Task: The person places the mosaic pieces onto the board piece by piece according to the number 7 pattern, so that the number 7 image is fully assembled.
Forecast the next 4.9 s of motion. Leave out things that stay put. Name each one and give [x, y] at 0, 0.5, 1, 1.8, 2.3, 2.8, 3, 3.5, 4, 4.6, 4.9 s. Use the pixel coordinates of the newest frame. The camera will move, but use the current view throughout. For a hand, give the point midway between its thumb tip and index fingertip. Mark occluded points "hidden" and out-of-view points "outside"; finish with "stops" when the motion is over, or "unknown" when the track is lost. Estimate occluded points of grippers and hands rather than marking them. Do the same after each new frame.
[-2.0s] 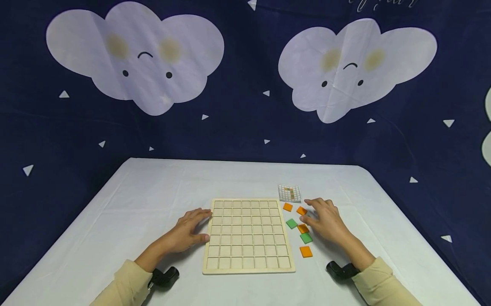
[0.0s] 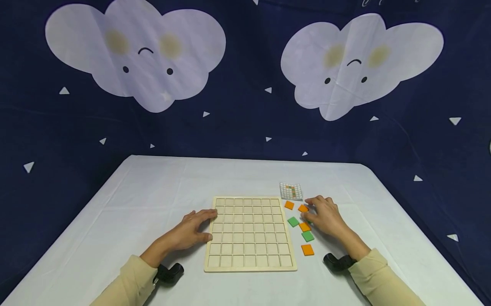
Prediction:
orange square mosaic tile: [303, 208] [303, 208] [303, 208] [303, 208] [304, 208] [303, 208] [303, 207] [296, 207] [288, 207] [277, 209] [271, 209]
right hand: [306, 208] [305, 210] [305, 210] [306, 210] [306, 210] [306, 209] [305, 208] [299, 207] [290, 208] [280, 210] [273, 210]

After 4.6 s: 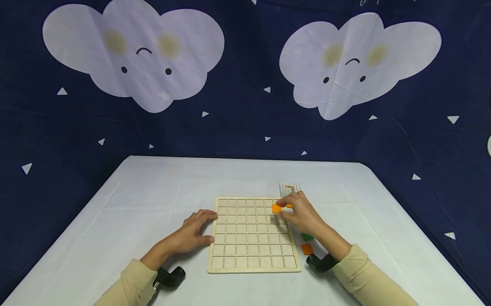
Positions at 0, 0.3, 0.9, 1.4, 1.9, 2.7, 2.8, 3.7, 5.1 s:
orange square mosaic tile: [277, 208] [270, 208] [259, 208] [252, 207] [248, 207] [243, 206] [243, 206] [241, 207] [241, 210]
right hand: [279, 210] [273, 210] [260, 210] [254, 209] [250, 208] [244, 208] [244, 208] [242, 208] [241, 212]

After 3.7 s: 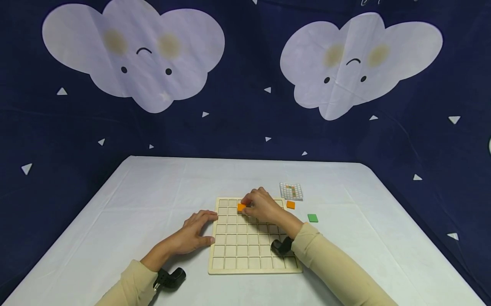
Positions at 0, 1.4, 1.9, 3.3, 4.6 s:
right hand: [242, 209] [242, 212] [244, 207] [272, 206] [302, 207]

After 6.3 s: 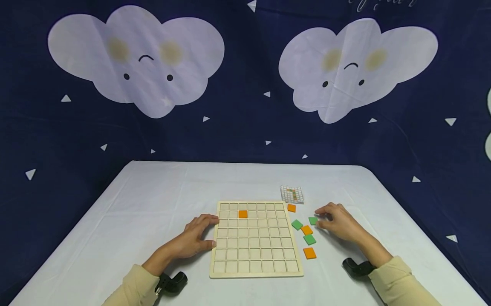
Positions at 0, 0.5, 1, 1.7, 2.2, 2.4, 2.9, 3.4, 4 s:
green square mosaic tile: [314, 221] [314, 221] [314, 220] [314, 221] [313, 220] [313, 220] [309, 217] [302, 214] [295, 212]
right hand: [317, 219] [317, 221] [317, 222] [318, 222] [317, 222] [317, 221] [312, 218] [306, 217] [298, 215]

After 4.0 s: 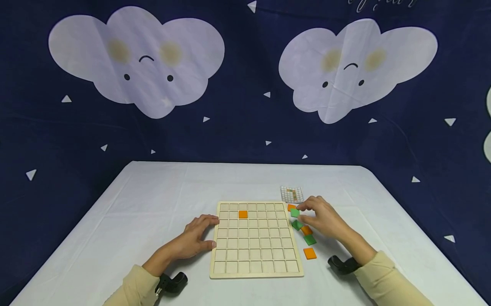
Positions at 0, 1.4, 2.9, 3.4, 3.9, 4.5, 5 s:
green square mosaic tile: [295, 212] [274, 209] [259, 210] [255, 211] [254, 211] stops
right hand: [298, 215] [277, 211] [262, 212] [258, 211] [256, 212] [255, 214] [255, 217]

